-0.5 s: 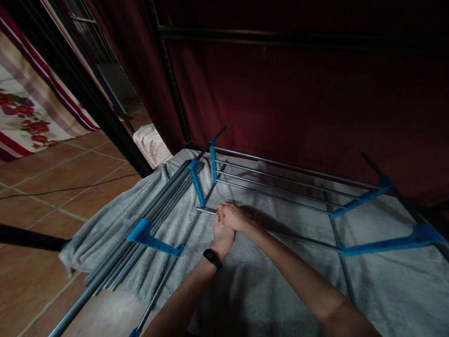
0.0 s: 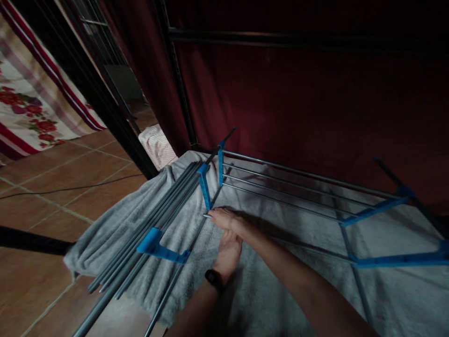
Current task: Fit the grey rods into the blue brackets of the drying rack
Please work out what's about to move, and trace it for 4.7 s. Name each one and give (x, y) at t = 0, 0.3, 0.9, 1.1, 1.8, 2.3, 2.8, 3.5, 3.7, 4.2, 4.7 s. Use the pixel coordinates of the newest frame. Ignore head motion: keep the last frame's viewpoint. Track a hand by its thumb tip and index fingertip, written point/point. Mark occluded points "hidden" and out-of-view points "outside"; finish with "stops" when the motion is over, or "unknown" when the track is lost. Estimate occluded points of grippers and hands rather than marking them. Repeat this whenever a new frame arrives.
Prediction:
grey metal rod: (265, 233) (266, 234) (268, 233) (268, 232) (269, 232) (270, 232) (270, 232) (272, 232) (273, 232) stops
left hand: (238, 239)/(246, 232) (206, 236)/(209, 231) (200, 226)/(203, 215) (200, 227)/(203, 215) (201, 227)/(202, 212) (202, 228)/(204, 212) (205, 219)/(204, 208) (207, 213)/(206, 208) (207, 212)/(205, 208) unknown
right hand: (212, 220)/(209, 221) (210, 220)/(208, 220) (212, 217)/(208, 216) (212, 216)/(209, 215) (214, 215)/(208, 211) (215, 214)/(209, 211) (216, 214)/(209, 212) (215, 214)/(210, 213) (216, 214)/(211, 214) (268, 237)/(262, 226) (364, 273)/(366, 260)

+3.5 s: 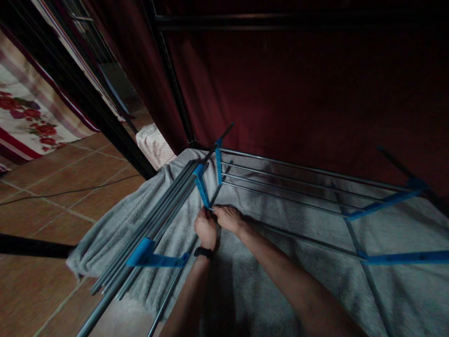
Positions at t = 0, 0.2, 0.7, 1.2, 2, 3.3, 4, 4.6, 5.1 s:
right hand: (215, 213)/(210, 212) (216, 213)/(211, 212) (270, 235)/(263, 223) (370, 269)/(373, 255) (373, 263)/(364, 251) (371, 264)/(372, 257) (296, 209)/(293, 204) stops

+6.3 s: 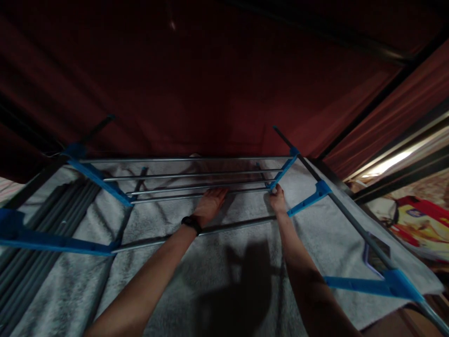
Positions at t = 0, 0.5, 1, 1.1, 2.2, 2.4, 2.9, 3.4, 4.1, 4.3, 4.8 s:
left hand: (223, 200)/(228, 192) (221, 197)/(227, 193) (219, 197)/(225, 194) (219, 197)/(225, 194) (208, 202)/(213, 201) (168, 206)/(175, 205) (127, 208)/(116, 199) (128, 201)/(129, 200) (125, 193)/(130, 197) (125, 193)/(130, 197) (127, 199)/(129, 199)
right hand: (271, 195)/(275, 184) (268, 190)/(269, 186) (267, 192)/(267, 186) (267, 192)/(267, 187) (266, 194)/(269, 188) (251, 204)/(253, 195) (195, 195)/(190, 189) (195, 194)/(190, 192) stops

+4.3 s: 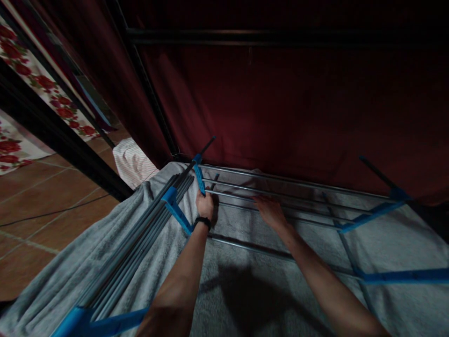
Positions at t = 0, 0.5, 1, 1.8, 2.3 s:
right hand: (256, 204)/(250, 200) (256, 204)/(251, 201) (254, 210)/(245, 202) (247, 211)/(244, 209) (248, 211)/(242, 208)

